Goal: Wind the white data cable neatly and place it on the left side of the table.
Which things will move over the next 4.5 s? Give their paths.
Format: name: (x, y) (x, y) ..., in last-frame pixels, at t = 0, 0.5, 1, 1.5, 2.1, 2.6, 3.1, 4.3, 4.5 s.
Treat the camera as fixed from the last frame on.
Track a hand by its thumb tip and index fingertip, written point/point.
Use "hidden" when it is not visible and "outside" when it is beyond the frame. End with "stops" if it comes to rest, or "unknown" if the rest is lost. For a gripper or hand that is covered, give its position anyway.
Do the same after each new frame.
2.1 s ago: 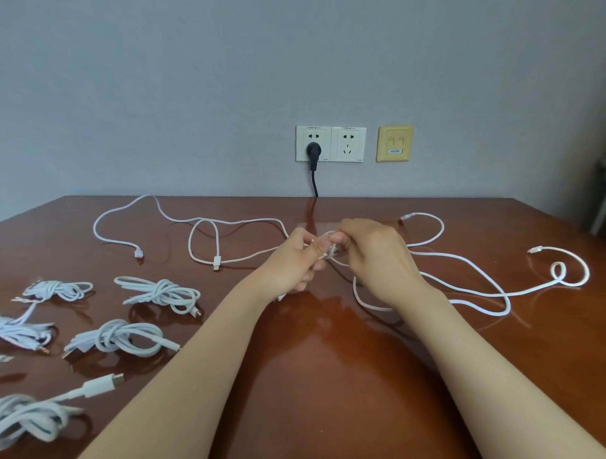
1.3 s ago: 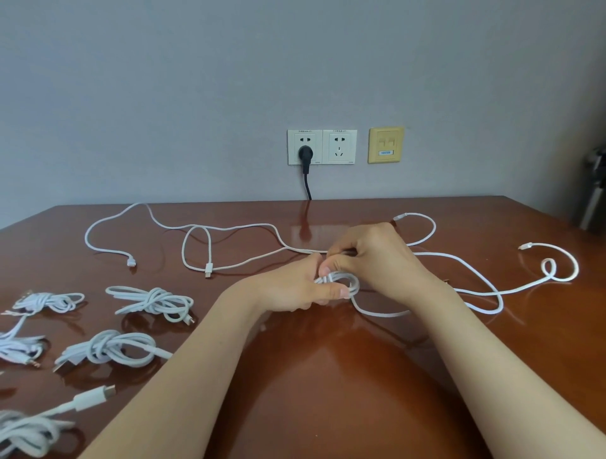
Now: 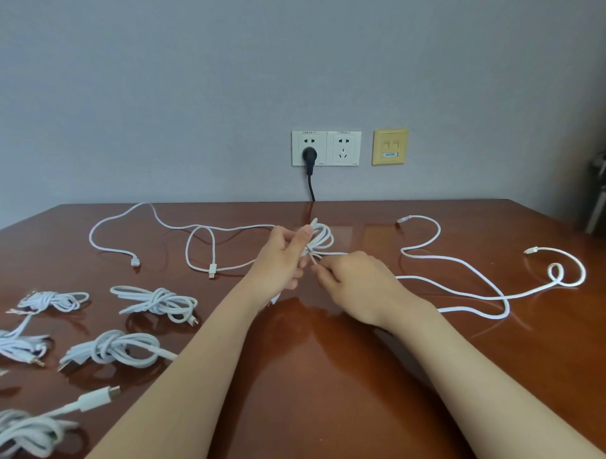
white data cable: (313, 243) (307, 251) (340, 275) (354, 277) (325, 246) (320, 254) (319, 260) (327, 266) (330, 267)
left hand: (310, 227)/(300, 243) (321, 239)/(306, 252) (331, 256)/(324, 268) (349, 277)/(338, 272) (323, 244)/(324, 253) (310, 247)/(327, 259) (330, 228)/(332, 253) (323, 239)/(338, 248) (332, 241)/(343, 249)
right hand: (309, 258)/(318, 276) (323, 264)/(322, 266) (326, 272)/(336, 269) (346, 258)/(355, 253) (334, 243)/(330, 245) (327, 245)/(330, 253) (322, 244)/(330, 250) (318, 258)/(334, 265) (320, 263)/(328, 270)

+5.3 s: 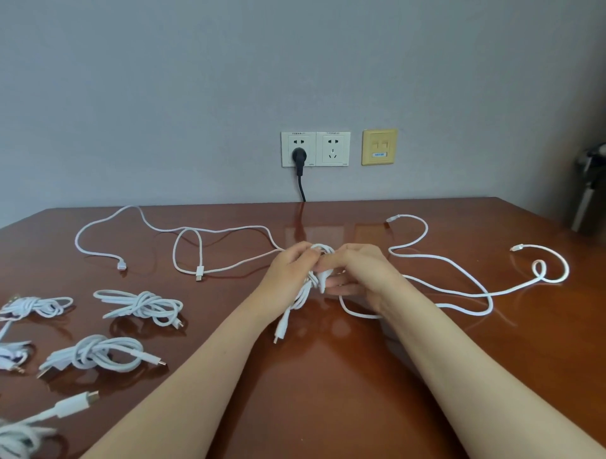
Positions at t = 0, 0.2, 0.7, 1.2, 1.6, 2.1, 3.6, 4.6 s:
white data cable: (312, 276) (309, 277) (300, 268) (318, 271) (306, 265) (330, 263) (219, 277) (191, 271)
left hand: (317, 245)/(328, 258) (309, 249)/(323, 256) (304, 241)/(316, 251) (313, 240)/(321, 239) (300, 234)/(308, 234) (317, 265)/(318, 225) (195, 270)/(193, 253) (257, 250)/(263, 222)
right hand: (309, 271)/(324, 264) (303, 265)/(326, 259) (305, 251)/(302, 250) (315, 241)/(319, 245) (305, 244)/(298, 244) (324, 239)/(318, 254) (329, 274)/(315, 264) (358, 272)/(353, 255)

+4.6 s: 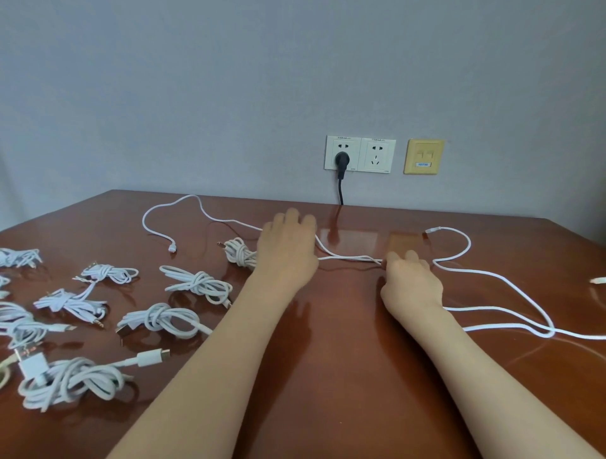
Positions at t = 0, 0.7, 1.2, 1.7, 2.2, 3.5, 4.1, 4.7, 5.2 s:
white data cable: (241, 254) (241, 254) (216, 256) (230, 261) stops
white data cable: (341, 257) (350, 264) (333, 278) (349, 281) (341, 262) (325, 281) (352, 275) (358, 269) (367, 266)
left hand: (301, 246)/(308, 220) (303, 265)/(298, 231) (264, 267)/(238, 245) (335, 262)/(322, 256) (323, 270)/(326, 247) (306, 226)/(305, 253) (359, 230)/(359, 272) (379, 254)/(367, 286) (376, 248)/(375, 275)
right hand: (395, 278)/(391, 261) (379, 278)/(370, 254) (335, 273)/(338, 266) (343, 276)/(347, 278) (355, 268)/(347, 274) (322, 287)/(357, 303) (338, 262)/(346, 262) (350, 240)/(353, 273) (369, 225)/(379, 265)

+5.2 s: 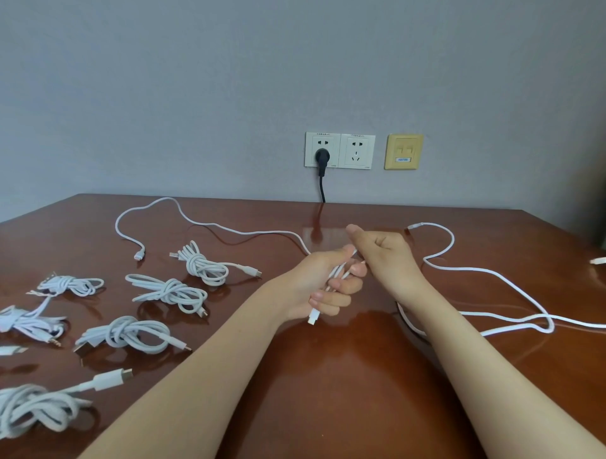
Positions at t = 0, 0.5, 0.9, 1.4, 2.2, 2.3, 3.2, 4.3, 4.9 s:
white data cable: (339, 270) (325, 237) (319, 240) (311, 239) (285, 263) (282, 260) (315, 263) (305, 239) (317, 237)
left hand: (357, 246)/(356, 275) (323, 227)/(329, 250) (316, 227)/(327, 239) (308, 227)/(316, 243) (279, 223)/(289, 231) (276, 225)/(284, 231) (306, 210)/(322, 266) (300, 217)/(306, 243) (316, 219)/(328, 240)
right hand: (349, 223)/(361, 263) (349, 241)/(335, 250) (325, 245)/(330, 259) (319, 251)/(329, 262) (309, 274)/(327, 292) (316, 264)/(332, 279) (316, 256)/(325, 259) (347, 234)/(345, 242) (320, 252)/(322, 259)

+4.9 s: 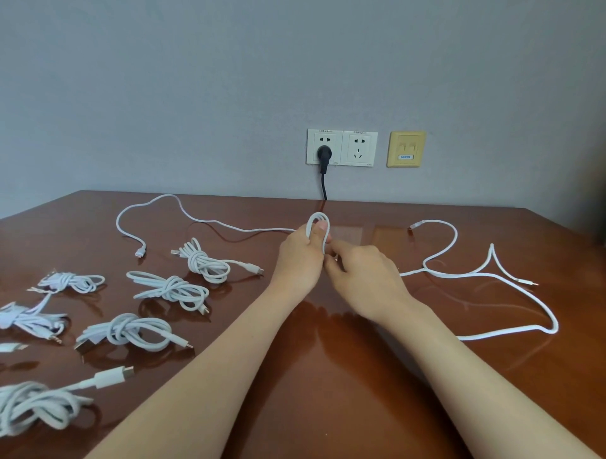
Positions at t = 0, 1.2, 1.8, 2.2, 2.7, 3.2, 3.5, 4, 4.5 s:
white data cable: (320, 235) (299, 241) (280, 258) (297, 257) (324, 265) (330, 279) (335, 274) (337, 260) (309, 236)
left hand: (319, 216)/(331, 238) (296, 217)/(320, 236) (272, 211)/(285, 229) (284, 202)/(307, 238) (328, 207)/(341, 266) (371, 279)/(353, 290) (374, 276)/(333, 295) (366, 256)/(341, 286) (315, 216)/(320, 248)
right hand: (323, 249)/(325, 256) (319, 262)/(315, 273) (324, 258)/(319, 261) (308, 260)/(304, 264) (327, 247)/(333, 247) (333, 263)/(343, 256) (342, 251)/(338, 261) (341, 241)/(337, 246) (352, 235)/(349, 246)

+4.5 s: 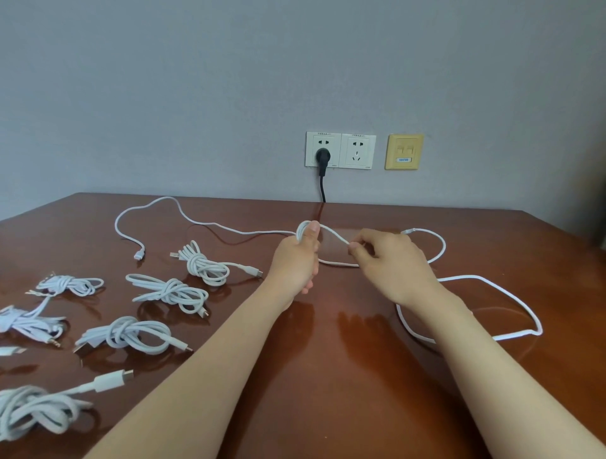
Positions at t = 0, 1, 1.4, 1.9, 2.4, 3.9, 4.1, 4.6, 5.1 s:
white data cable: (308, 238) (312, 245) (299, 240) (278, 260) (283, 265) (321, 271) (322, 274) (316, 271) (363, 286)
left hand: (314, 219)/(319, 251) (315, 225)/(312, 251) (304, 216)/(314, 250) (267, 213)/(281, 236) (283, 216)/(294, 244) (365, 245)/(350, 269) (364, 272)/(362, 270) (318, 220)/(323, 265) (378, 333)/(359, 304)
right hand: (351, 238)/(348, 248) (321, 260)/(329, 276) (319, 265)/(318, 275) (328, 264)/(324, 272) (318, 267)/(314, 272) (329, 243)/(354, 246) (329, 245)/(350, 250) (363, 211)/(375, 221) (376, 200)/(386, 208)

